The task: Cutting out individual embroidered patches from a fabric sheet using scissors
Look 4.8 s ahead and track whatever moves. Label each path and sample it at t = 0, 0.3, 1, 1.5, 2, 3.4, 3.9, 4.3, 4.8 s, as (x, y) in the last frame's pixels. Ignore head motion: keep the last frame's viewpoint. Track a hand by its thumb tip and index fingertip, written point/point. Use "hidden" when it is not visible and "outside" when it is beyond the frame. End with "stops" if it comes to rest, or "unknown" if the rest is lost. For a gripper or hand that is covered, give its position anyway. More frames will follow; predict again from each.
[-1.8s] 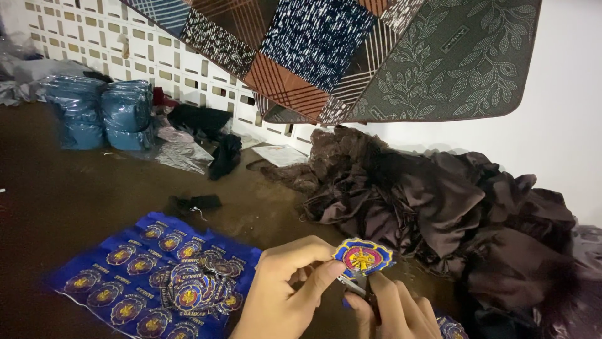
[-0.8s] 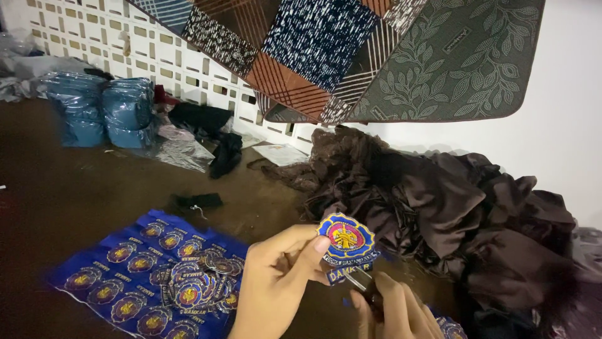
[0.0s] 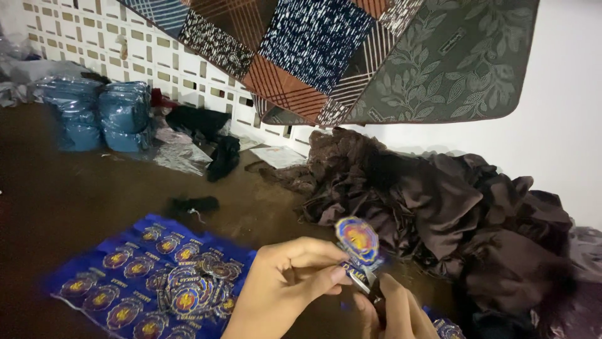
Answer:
blue and gold embroidered patch: (358, 247) (356, 255) (356, 252) (355, 253) (385, 263) (343, 250) (342, 247) (340, 246) (337, 247)
small metal thread snips: (371, 290) (369, 296) (367, 293) (366, 292) (415, 299) (363, 293) (358, 291) stops
left hand: (341, 275)/(349, 264) (343, 284)/(348, 276) (344, 282)/(352, 280) (344, 277)/(353, 279) (350, 279)/(349, 278) (340, 268)/(346, 261) (338, 266)/(341, 260) (338, 264)/(340, 265) (334, 262)/(340, 259)
right hand: (361, 287)/(382, 281) (355, 293)/(381, 284) (363, 290)/(382, 289) (363, 291)/(380, 290) (386, 294)/(395, 269) (343, 294)/(365, 288) stops

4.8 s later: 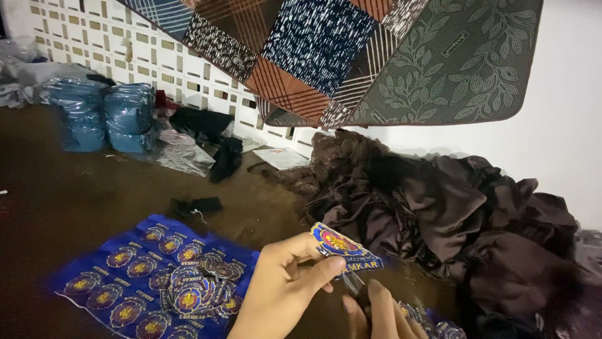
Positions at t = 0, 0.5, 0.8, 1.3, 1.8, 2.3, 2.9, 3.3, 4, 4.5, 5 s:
blue and gold embroidered patch: (343, 248) (342, 249) (343, 249) (346, 244) (347, 240) (348, 236) (364, 255) (363, 257) (368, 262) (380, 275) (374, 261)
small metal thread snips: (359, 292) (353, 286) (354, 288) (358, 289) (356, 291) (377, 289) (408, 311) (429, 304) (378, 310) (384, 317) (374, 298)
left hand: (341, 263)/(347, 260) (341, 265)/(349, 256) (340, 264)/(348, 255) (342, 262)/(350, 251) (340, 262)/(346, 258) (342, 259)/(344, 254) (350, 277)/(340, 278) (354, 282)/(355, 269) (350, 273)/(344, 271) (354, 284)/(350, 270) (350, 275)/(341, 267)
right hand: (345, 294)/(370, 289) (351, 289)/(360, 283) (349, 294)/(360, 268) (353, 295)/(357, 287) (354, 296)/(356, 295) (365, 289)/(384, 268) (368, 300)/(376, 275) (387, 298)/(390, 297) (394, 311)/(361, 297) (396, 322)/(378, 326) (367, 302)/(375, 291)

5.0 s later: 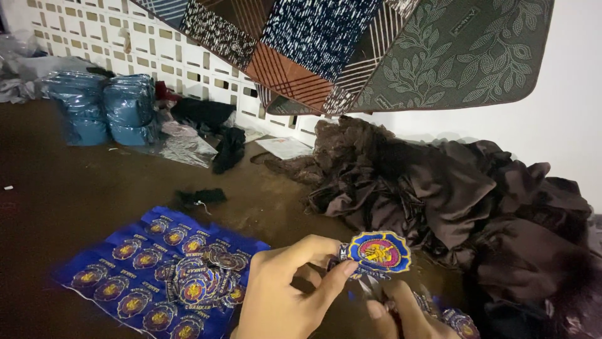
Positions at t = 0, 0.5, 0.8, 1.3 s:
blue and gold embroidered patch: (376, 255) (367, 244) (369, 242) (363, 239)
left hand: (351, 270)/(342, 263) (345, 261)/(340, 252) (348, 262)/(340, 256) (346, 257)/(341, 252)

